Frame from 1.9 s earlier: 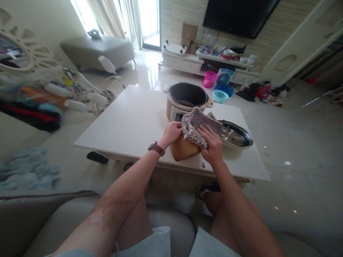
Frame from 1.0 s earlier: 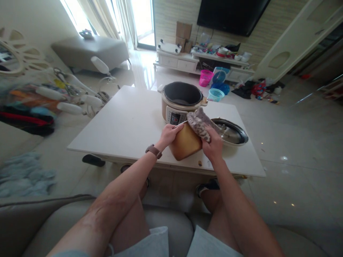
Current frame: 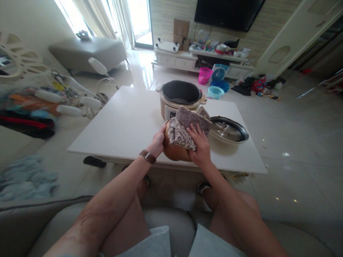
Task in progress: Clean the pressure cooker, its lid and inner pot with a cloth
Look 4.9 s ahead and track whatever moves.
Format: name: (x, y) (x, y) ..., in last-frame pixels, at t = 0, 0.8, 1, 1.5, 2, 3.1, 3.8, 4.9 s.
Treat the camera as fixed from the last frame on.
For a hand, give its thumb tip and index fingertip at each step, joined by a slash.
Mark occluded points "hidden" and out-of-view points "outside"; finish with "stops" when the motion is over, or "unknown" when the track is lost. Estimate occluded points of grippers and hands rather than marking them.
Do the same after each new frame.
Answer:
gold inner pot: (178, 145) (183, 140) (180, 143) (179, 144) (183, 143) (179, 140) (184, 140) (184, 138)
grey-brown patterned cloth: (189, 126) (200, 119) (190, 126) (189, 126) (182, 131) (161, 120) (166, 122) (167, 118)
right hand: (190, 145)/(185, 129) (205, 131)/(203, 121) (196, 139)/(190, 127) (195, 140)/(188, 130) (205, 130)/(204, 126) (195, 123)/(200, 134) (198, 124)/(205, 137) (201, 126)/(203, 136)

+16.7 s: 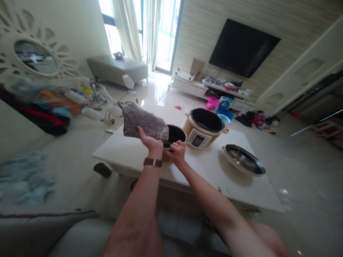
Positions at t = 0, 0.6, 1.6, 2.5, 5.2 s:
gold inner pot: (173, 138) (173, 137) (153, 132) stops
grey-brown patterned cloth: (144, 123) (153, 124) (168, 125) (211, 141) (208, 147)
pressure cooker body: (204, 128) (204, 128) (207, 146) (210, 157) (210, 157)
left hand: (135, 124)/(146, 115) (138, 124)/(150, 115) (163, 124)/(166, 119) (214, 130)/(214, 131) (208, 142)/(208, 143)
right hand: (164, 148)/(171, 154) (162, 148)/(164, 143) (205, 163)/(212, 158) (248, 158)/(240, 155) (240, 156)/(232, 157)

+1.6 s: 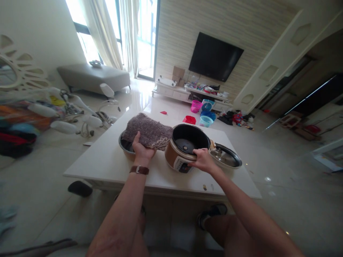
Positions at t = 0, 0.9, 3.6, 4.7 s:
grey-brown patterned cloth: (147, 131) (191, 143) (188, 149) (204, 140)
pressure cooker body: (188, 147) (190, 157) stops
left hand: (140, 131)/(144, 126) (192, 131)/(192, 132) (188, 144)/(188, 144) (211, 151)/(207, 139)
right hand: (187, 164)/(193, 159) (225, 154)/(219, 152) (218, 153)/(212, 155) (218, 154)/(212, 155)

